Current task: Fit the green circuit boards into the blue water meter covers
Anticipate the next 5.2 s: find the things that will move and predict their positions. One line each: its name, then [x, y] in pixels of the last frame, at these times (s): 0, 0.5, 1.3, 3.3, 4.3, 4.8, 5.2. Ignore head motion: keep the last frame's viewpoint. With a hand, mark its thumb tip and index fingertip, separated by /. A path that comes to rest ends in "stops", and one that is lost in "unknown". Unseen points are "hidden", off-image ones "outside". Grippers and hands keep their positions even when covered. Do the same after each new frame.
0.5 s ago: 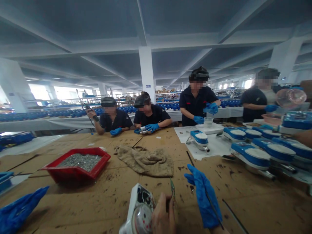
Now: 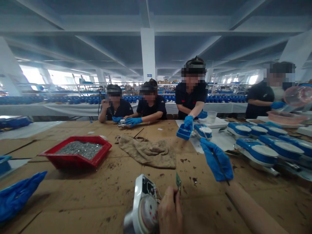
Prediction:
green circuit board: [178, 183] [178, 181] [178, 180] [191, 191] [199, 193] [201, 196] [201, 192]
blue water meter cover: [184, 132] [179, 151] [189, 163] hidden [204, 220] stops
thin black stick tool: [218, 162] [193, 151] [205, 167] hidden [241, 179] [240, 181] [243, 180]
left hand: [175, 194]/[179, 196] [174, 194]/[179, 195] [175, 192]/[180, 195] [193, 201]/[197, 201] [194, 190]/[193, 191] [199, 202]/[202, 204] [200, 200]/[202, 200]
right hand: [199, 149]/[198, 141] [189, 150]/[183, 146] [195, 171]/[191, 162] unknown

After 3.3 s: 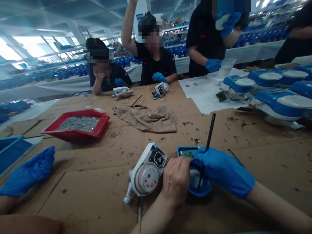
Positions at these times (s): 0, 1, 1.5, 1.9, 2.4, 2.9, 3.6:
green circuit board: [188, 154] [197, 155] [199, 157] [198, 154] [200, 155] [199, 157] [198, 159]
thin black stick tool: hidden [250, 139] [247, 141] [251, 140] [257, 141] [273, 135] [222, 134]
left hand: [189, 163]/[193, 163] [191, 153]/[190, 153] [195, 163]/[198, 164] [196, 161]/[199, 161] [195, 158]/[197, 160] [192, 157]/[193, 158] [191, 158]/[192, 161]

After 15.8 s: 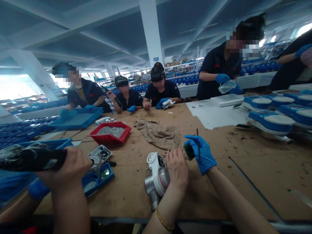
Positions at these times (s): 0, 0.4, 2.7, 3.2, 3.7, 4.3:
thin black stick tool: [198, 146] [196, 148] [237, 144] [201, 131] [208, 140] [219, 154]
green circuit board: [189, 151] [184, 155] [178, 157] [180, 154] [180, 154] [183, 158]
blue water meter cover: hidden hidden [202, 115] [192, 131] [196, 139] [201, 150]
left hand: [174, 151]/[173, 147] [64, 151]/[97, 146] [171, 161]/[175, 161] [174, 158]/[176, 160] [176, 157]/[178, 160] [177, 163]/[181, 162]
right hand: [189, 139]/[187, 138] [183, 143]/[179, 141] [227, 138]/[224, 134] [198, 130]/[192, 127] unknown

